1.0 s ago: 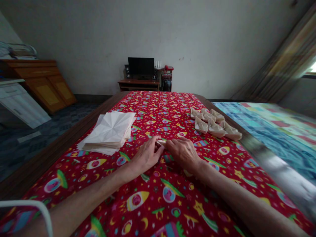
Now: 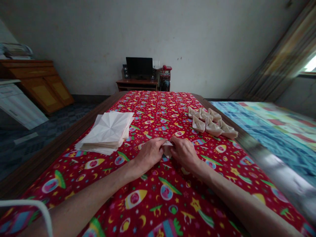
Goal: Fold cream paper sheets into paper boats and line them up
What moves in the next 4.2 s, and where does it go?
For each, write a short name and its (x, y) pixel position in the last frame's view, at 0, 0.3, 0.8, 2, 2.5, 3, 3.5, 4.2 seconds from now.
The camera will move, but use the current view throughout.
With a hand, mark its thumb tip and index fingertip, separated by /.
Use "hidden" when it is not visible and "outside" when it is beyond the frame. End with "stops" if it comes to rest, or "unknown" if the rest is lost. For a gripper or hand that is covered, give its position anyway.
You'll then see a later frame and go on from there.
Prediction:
cream folded paper boat: (167, 146) (168, 150) (168, 151) (168, 151) (169, 144) (166, 149) (167, 153) (167, 154)
left hand: (162, 146)/(168, 143) (164, 150)/(166, 150) (165, 158)/(166, 153) (166, 150)/(160, 150) (166, 149)/(160, 152) (160, 149)/(160, 152) (163, 153)/(163, 156) (163, 151)/(160, 153)
right hand: (172, 147)/(172, 147) (173, 151)/(171, 151) (174, 157)/(172, 155) (172, 150)/(177, 152) (172, 151)/(175, 154) (171, 149)/(172, 146) (173, 156)/(173, 161) (175, 154)/(176, 158)

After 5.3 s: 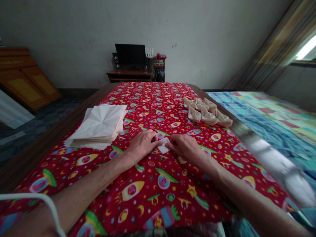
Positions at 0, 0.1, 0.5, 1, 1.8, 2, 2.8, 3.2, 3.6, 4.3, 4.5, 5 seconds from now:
cream folded paper boat: (164, 145) (164, 145) (163, 144) (164, 144) (164, 135) (165, 136) (168, 140) (167, 139) (166, 141) (165, 141) (165, 139) (166, 135)
left hand: (162, 143)/(156, 143) (160, 142)/(155, 143) (159, 135)/(156, 141) (163, 138)/(162, 141) (153, 132)/(152, 133) (151, 133)/(151, 136) (153, 151)/(169, 141) (149, 154)/(168, 142) (148, 152)/(163, 143) (156, 137)/(157, 136) (159, 136)/(159, 137) (157, 134)/(157, 133)
right hand: (168, 144)/(174, 147) (169, 144)/(174, 147) (171, 145)/(174, 149) (169, 141)/(169, 139) (177, 133)/(176, 137) (179, 133)/(179, 137) (179, 137)/(177, 135) (170, 157)/(163, 143) (176, 158)/(169, 146) (174, 142)/(173, 142) (175, 141)/(171, 133) (175, 141)/(174, 140)

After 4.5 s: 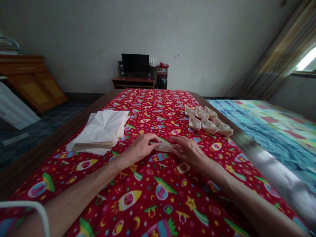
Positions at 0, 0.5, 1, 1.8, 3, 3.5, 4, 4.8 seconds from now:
cream folded paper boat: (164, 147) (166, 143) (166, 142) (162, 160) (167, 158) (165, 152) (187, 127) hidden
left hand: (159, 144)/(159, 144) (157, 141)/(157, 141) (156, 135)/(152, 127) (161, 150)/(158, 127) (169, 150)/(168, 143) (168, 146)/(164, 140) (161, 141)/(162, 139) (160, 151)/(167, 150)
right hand: (175, 150)/(171, 141) (175, 150)/(174, 148) (178, 147)/(176, 149) (166, 152)/(167, 155) (170, 154)/(174, 160) (171, 153)/(167, 154) (191, 127)/(188, 126) (200, 115)/(200, 118)

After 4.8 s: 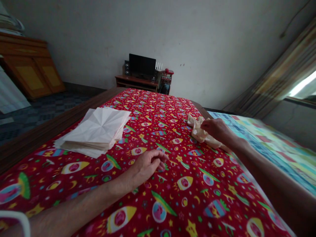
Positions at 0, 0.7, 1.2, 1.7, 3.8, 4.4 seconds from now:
left hand: (160, 160)/(168, 161) (160, 162)/(168, 162) (161, 163)/(168, 163) (161, 164)/(168, 164) (109, 148)/(112, 135) (109, 144)/(112, 138)
right hand: (203, 126)/(203, 129) (202, 129)/(202, 133) (203, 131)/(203, 135) unknown

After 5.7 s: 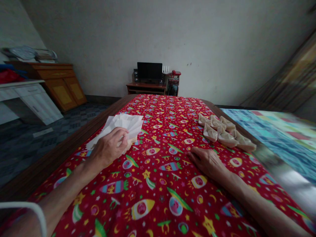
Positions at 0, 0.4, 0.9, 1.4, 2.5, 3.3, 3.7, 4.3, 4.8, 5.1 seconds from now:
creased cream paper sheet: (122, 129) (156, 144) (171, 149) (181, 157) (180, 152) stops
left hand: (126, 138)/(129, 137) (165, 158)/(163, 162) (178, 177)/(180, 160) (166, 167)/(171, 168) (166, 149)/(166, 135) (178, 163)/(183, 155) (182, 167)/(186, 159) (183, 171)/(188, 161) stops
right hand: (189, 153)/(193, 159) (189, 156)/(188, 153) (189, 165)/(179, 162) (204, 172)/(195, 171) (196, 155)/(200, 163) (195, 155)/(198, 163) (195, 154)/(199, 163) (196, 155)/(199, 163) (198, 157)/(194, 148) (187, 188)/(184, 162)

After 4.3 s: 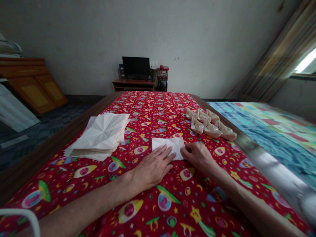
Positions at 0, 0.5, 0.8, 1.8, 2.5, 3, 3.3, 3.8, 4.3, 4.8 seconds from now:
left hand: (172, 166)/(177, 155) (172, 168)/(177, 157) (172, 168)/(176, 155) (170, 157)/(167, 142) (155, 151)/(157, 142) (148, 152)/(159, 141) (154, 157)/(162, 157) (157, 161)/(160, 163) (158, 150)/(158, 147) (157, 150)/(160, 141)
right hand: (184, 149)/(187, 156) (186, 151)/(182, 142) (176, 182)/(173, 157) (172, 157)/(171, 143) (166, 163)/(163, 163) (175, 156)/(169, 156) (181, 157)/(176, 157) (183, 164)/(179, 166) (179, 154)/(181, 159) (179, 151)/(180, 146)

